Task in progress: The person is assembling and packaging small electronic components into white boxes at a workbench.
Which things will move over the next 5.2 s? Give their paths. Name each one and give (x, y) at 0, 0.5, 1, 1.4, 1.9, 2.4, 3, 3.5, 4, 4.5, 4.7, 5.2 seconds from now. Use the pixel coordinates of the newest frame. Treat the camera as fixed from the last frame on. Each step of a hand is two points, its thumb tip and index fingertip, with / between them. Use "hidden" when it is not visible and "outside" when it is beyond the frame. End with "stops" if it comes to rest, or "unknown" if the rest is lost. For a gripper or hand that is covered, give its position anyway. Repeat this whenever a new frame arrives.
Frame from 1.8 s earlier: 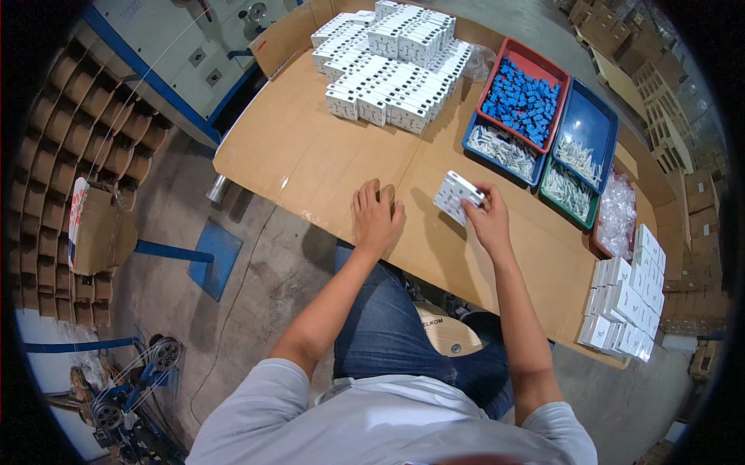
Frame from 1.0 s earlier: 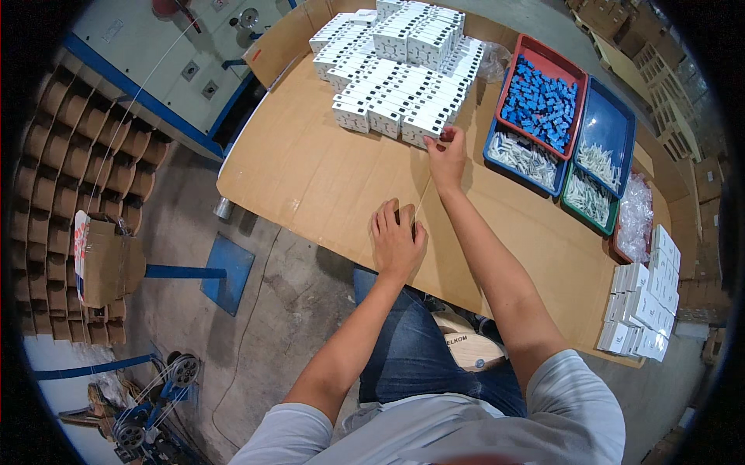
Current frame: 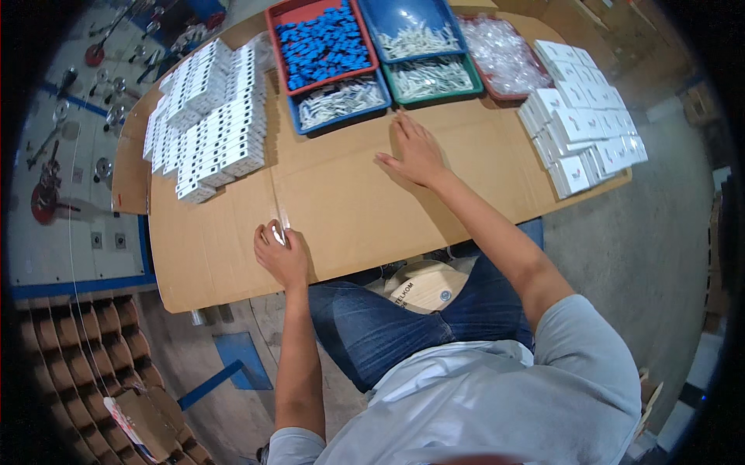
right hand: (383, 154)/(398, 120) (368, 143)/(385, 109) (364, 137)/(386, 108) (381, 127)/(392, 109) (390, 116)/(388, 80) (400, 107)/(393, 91) (401, 105)/(396, 94) (395, 127)/(398, 107) (375, 117)/(376, 76) (401, 135)/(398, 108) (436, 107)/(438, 87) (432, 111)/(434, 89)

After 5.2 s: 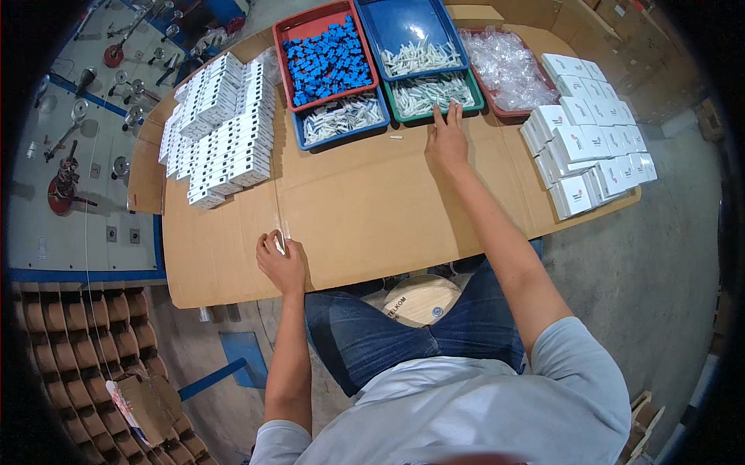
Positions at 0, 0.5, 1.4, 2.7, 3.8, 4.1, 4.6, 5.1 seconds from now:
white terminal box base: (570, 199) (570, 199) (570, 199) (498, 251) (409, 250) stops
white square box lid: (575, 195) (575, 195) (575, 195) (505, 255) (419, 249) (420, 252) (417, 249) (415, 247)
left hand: (287, 241)/(275, 232) (289, 241)/(277, 232) (347, 265)/(354, 249) (481, 237)/(495, 230) (396, 239)/(425, 229) stops
right hand: (435, 128)/(436, 107) (410, 140)/(409, 137) (572, 215)/(562, 228) (510, 255)/(499, 216) (412, 290)/(404, 232) (407, 292)/(401, 236) (410, 291)/(403, 233) (411, 285)/(401, 234)

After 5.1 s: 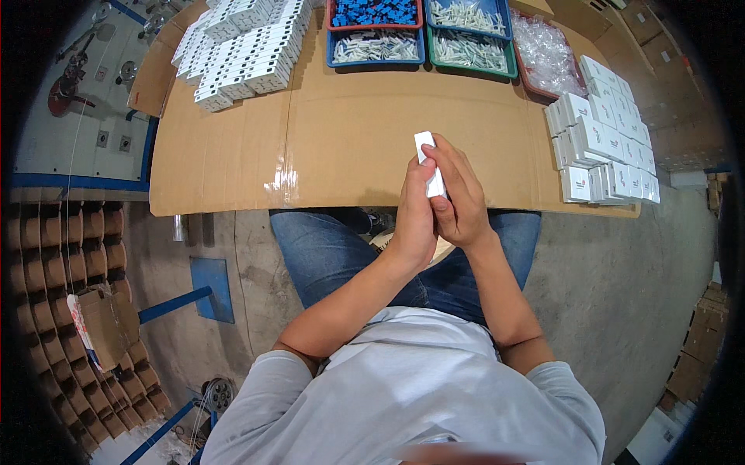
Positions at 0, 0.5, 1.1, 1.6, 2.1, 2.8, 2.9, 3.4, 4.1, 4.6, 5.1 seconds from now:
white terminal box base: (428, 165) (425, 166) (431, 179) (439, 161) (442, 173) (435, 171) (435, 171) (432, 170) (427, 171) (424, 172) (440, 178)
white square box lid: (436, 165) (433, 166) (442, 178) (448, 161) (451, 173) (443, 171) (443, 171) (440, 171) (435, 171) (432, 172) (451, 174)
left hand: (419, 158)/(443, 159) (414, 160)/(437, 162) (442, 181)/(422, 138) (394, 158)/(415, 136) (431, 163)/(459, 170) (428, 169)/(452, 172) (429, 168)/(452, 171) (427, 170)/(450, 171) (423, 170)/(445, 169) (422, 168)/(443, 169) (419, 156)/(455, 162)
right hand: (429, 198)/(427, 146) (432, 198)/(426, 147) (457, 178)/(445, 129) (429, 199)/(439, 143) (428, 202)/(432, 151) (432, 198)/(430, 159) (433, 197)/(430, 158) (432, 194)/(428, 158) (432, 194)/(422, 160) (432, 190)/(422, 160) (469, 188)/(437, 141)

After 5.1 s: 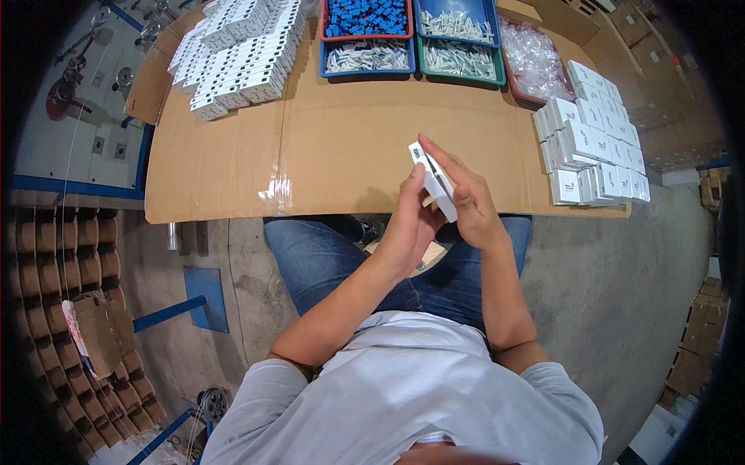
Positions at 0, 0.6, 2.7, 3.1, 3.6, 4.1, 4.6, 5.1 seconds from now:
white terminal box base: (430, 183) (400, 188) (406, 183) (415, 189) (382, 194) (383, 203) (384, 205) (356, 184)
white square box lid: (440, 178) (412, 182) (420, 181) (403, 191) (375, 195) (374, 203) (373, 206) (372, 185)
left hand: (408, 161)/(443, 166) (370, 153)/(410, 156) (418, 181)/(397, 146) (429, 225)/(395, 144) (388, 232)/(373, 158) (373, 225)/(375, 166) (372, 225)/(377, 170) (325, 174)/(352, 144)
right hand: (457, 190)/(425, 145) (446, 178)/(446, 173) (454, 213)/(424, 143) (418, 174)/(399, 163) (375, 190)/(376, 165) (385, 193)/(370, 182) (391, 196)/(374, 199) (387, 192)/(391, 158)

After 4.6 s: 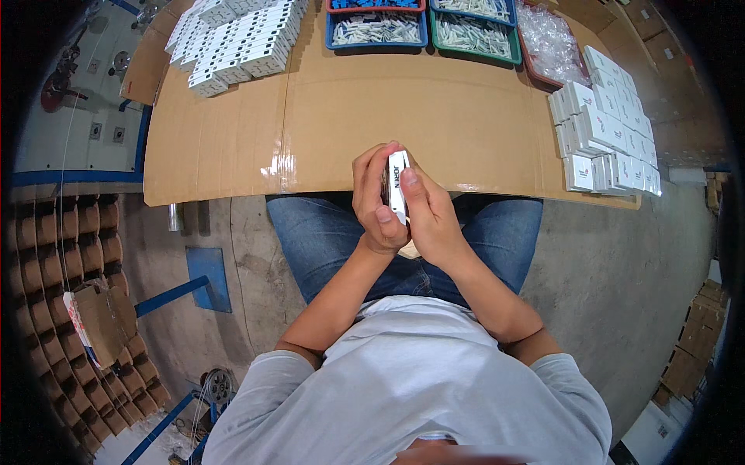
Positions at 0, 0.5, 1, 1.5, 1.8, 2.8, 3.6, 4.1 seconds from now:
white terminal box base: (398, 185) (367, 161) (400, 173) (429, 174) (423, 173) (393, 160) (388, 123) (388, 122)
white square box lid: (387, 185) (384, 163) (413, 168) (442, 173) (440, 175) (468, 158) (451, 123) (455, 123)
left hand: (387, 205)/(391, 147) (335, 150)/(363, 119) (365, 133)/(412, 140) (415, 150)/(445, 153) (414, 151)/(441, 153) (401, 168)/(373, 142) (393, 147)/(365, 113) (392, 153)/(359, 114)
right hand: (406, 175)/(387, 177) (402, 171)/(405, 135) (405, 204)/(406, 139) (417, 203)/(422, 139) (425, 198)/(423, 139) (449, 168)/(470, 151) (449, 146)/(451, 130) (528, 96)/(528, 85)

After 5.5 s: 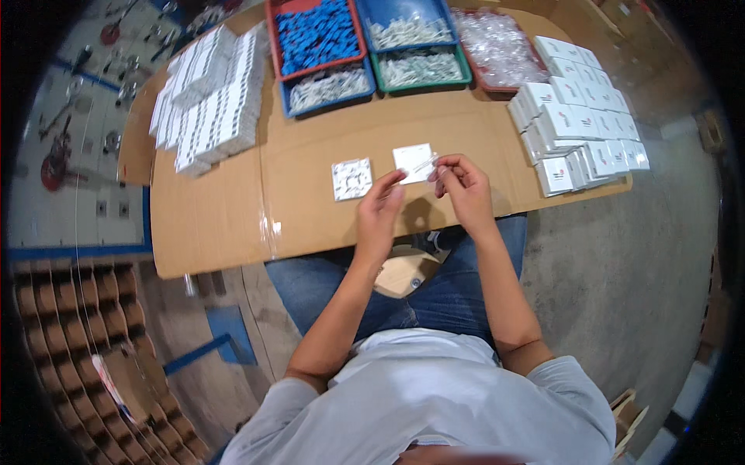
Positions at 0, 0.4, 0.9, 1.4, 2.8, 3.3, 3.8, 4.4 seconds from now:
small clear plastic bag: (419, 169) (389, 196) (372, 200) (365, 201) (379, 191) (378, 198) stops
left hand: (399, 187)/(401, 175) (363, 180)/(382, 179) (352, 189)/(369, 181) (343, 192)/(359, 183) (365, 199)/(367, 196) (374, 204)/(380, 198) (380, 207)/(383, 204) (385, 212)/(379, 208)
right hand: (440, 169)/(435, 165) (401, 197)/(400, 189) (391, 199)/(387, 198) (380, 211)/(376, 216) (387, 205)/(384, 194) (387, 208)/(386, 193) (392, 207)/(386, 199) (394, 202)/(393, 196)

